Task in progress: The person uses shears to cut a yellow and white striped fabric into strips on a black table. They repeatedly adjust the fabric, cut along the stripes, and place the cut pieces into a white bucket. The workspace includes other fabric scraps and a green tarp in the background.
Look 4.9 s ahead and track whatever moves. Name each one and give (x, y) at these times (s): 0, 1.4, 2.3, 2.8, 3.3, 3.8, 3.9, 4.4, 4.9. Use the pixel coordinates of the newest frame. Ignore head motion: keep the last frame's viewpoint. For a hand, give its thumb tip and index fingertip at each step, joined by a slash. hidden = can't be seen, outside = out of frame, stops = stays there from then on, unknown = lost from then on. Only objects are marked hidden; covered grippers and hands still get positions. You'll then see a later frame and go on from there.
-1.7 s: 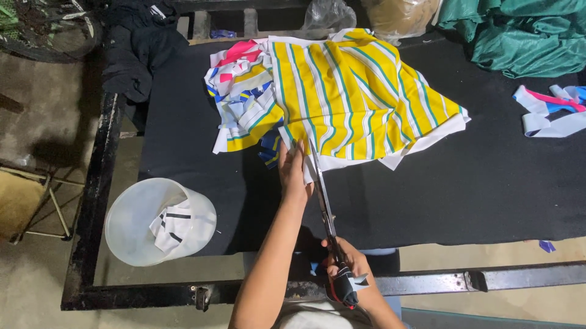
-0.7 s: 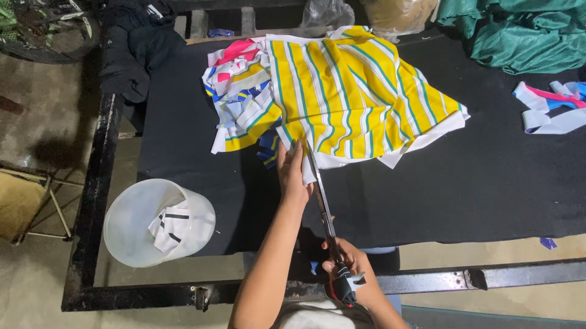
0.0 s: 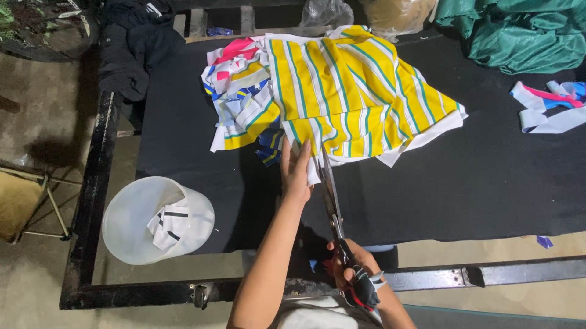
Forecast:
large metal shears with wrapped handles: (336, 224) (330, 206) (330, 205) (330, 205) (330, 205) (330, 205) (330, 205) (334, 211) (363, 248)
left hand: (307, 146)/(295, 129) (313, 151)/(294, 126) (312, 152)/(293, 125) (314, 153)/(296, 124) (315, 154)/(295, 124) (315, 154)/(295, 124) (315, 154)/(296, 123) (311, 150)/(301, 126) (304, 142)/(301, 150)
right hand: (345, 273)/(329, 251) (333, 248)/(320, 232) (330, 249)/(321, 232) (334, 252)/(320, 232) (330, 250)/(322, 234) (329, 250)/(322, 235) (329, 250)/(322, 235) (343, 261)/(326, 242) (391, 294)/(360, 279)

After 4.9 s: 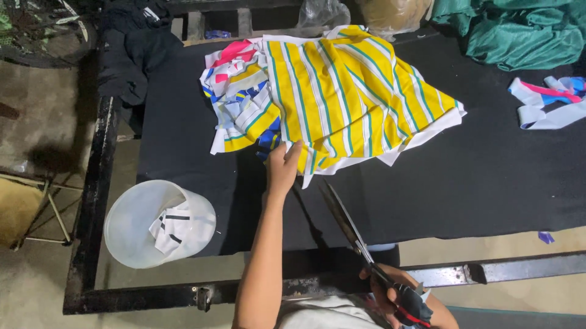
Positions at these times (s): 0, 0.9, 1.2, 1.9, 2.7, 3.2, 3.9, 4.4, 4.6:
large metal shears with wrapped handles: (363, 249) (340, 236) (336, 222) (334, 201) (332, 198) (339, 191) (346, 182) stops
left hand: (301, 144)/(298, 152) (330, 111)/(326, 109) (316, 108)/(315, 101) (248, 108)/(251, 104) (264, 109)/(264, 102) (287, 115)/(281, 99) (318, 112)/(313, 98) (315, 110)/(310, 96) (312, 111)/(309, 95)
right hand: (391, 294)/(360, 280) (373, 296)/(331, 263) (352, 273)/(324, 247) (362, 240)/(333, 229) (356, 242)/(332, 227) (353, 238)/(333, 214) (357, 232)/(337, 208) (347, 230)/(336, 207) (345, 229)/(338, 209)

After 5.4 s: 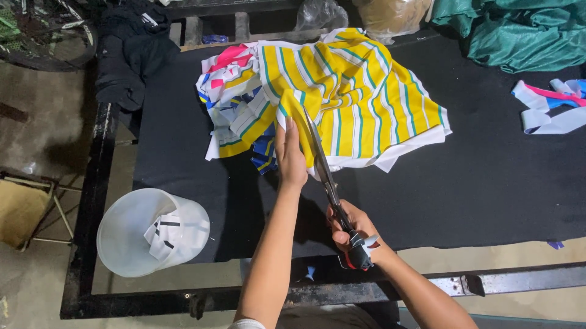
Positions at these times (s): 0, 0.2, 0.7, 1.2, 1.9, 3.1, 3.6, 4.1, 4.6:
left hand: (291, 115)/(292, 100) (290, 116)/(291, 100) (300, 119)/(302, 102) (300, 118)/(301, 101) (293, 119)/(295, 101) (310, 121)/(309, 103) (308, 120)/(308, 102) stops

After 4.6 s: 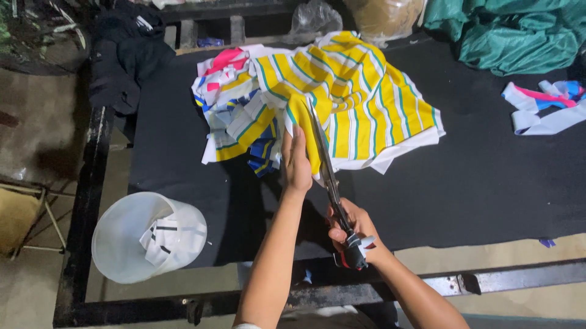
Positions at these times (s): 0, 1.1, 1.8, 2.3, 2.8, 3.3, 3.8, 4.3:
large metal shears with wrapped handles: (331, 189) (337, 190) (335, 189) (335, 192) (406, 215) (417, 185) (400, 186) (392, 194)
left hand: (303, 123)/(303, 103) (311, 128)/(309, 105) (310, 128)/(309, 106) (308, 121)/(304, 102) (255, 128)/(263, 108) (254, 113)/(261, 102) (293, 118)/(285, 115) (289, 120)/(285, 117)
right hand: (325, 227)/(328, 219) (330, 236)/(327, 217) (326, 228)/(329, 222) (331, 239)/(332, 229) (389, 241)/(395, 215) (404, 217)/(427, 204) (376, 202)/(391, 194) (383, 102)/(392, 106)

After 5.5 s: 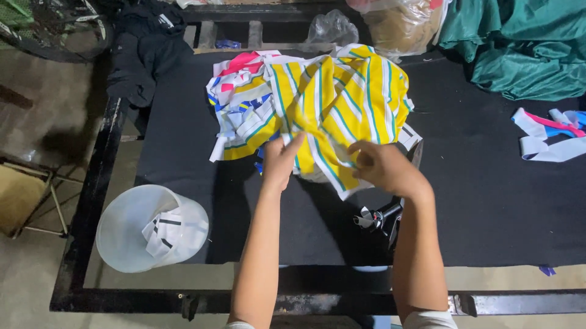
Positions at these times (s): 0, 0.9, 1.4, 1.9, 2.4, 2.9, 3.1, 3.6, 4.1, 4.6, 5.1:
large metal shears with wrapped handles: (396, 205) (396, 205) (396, 205) (406, 202) (404, 198) (402, 203) (398, 202) (402, 210) (360, 236) (343, 238) (337, 228)
yellow and white striped fabric: (341, 114) (342, 116) (340, 125) (339, 126) (332, 125) (339, 113) stops
left hand: (304, 131)/(303, 145) (295, 112)/(301, 112) (305, 140)/(294, 168) (292, 115)/(291, 123) (306, 130)/(296, 124) (275, 112)/(287, 109) (286, 113)/(292, 114) (277, 124)/(274, 106) (284, 120)/(282, 108) (295, 128)/(290, 112) (299, 129)/(292, 112)
right hand: (358, 173)/(347, 157) (341, 181)/(342, 159) (364, 182)/(361, 163) (387, 223)/(402, 222) (379, 224)/(399, 207) (392, 217)/(402, 205) (399, 212)/(386, 203) (383, 233)/(390, 216) (368, 256)/(358, 268) (343, 268)/(345, 270) (343, 261)/(329, 251)

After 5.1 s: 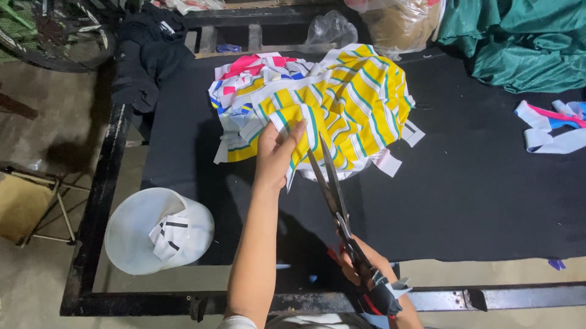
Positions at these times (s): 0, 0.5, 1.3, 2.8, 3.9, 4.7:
large metal shears with wrapped handles: (342, 224) (340, 206) (338, 197) (332, 197) stops
left hand: (301, 126)/(294, 109) (310, 129)/(297, 103) (316, 139)/(304, 103) (306, 137)/(297, 105) (302, 137)/(295, 108) (301, 136)/(294, 108)
right hand: (350, 257)/(336, 247) (351, 248)/(330, 229) (351, 249)/(330, 214) (337, 244)/(332, 209) (336, 243)/(330, 215) (338, 242)/(331, 216)

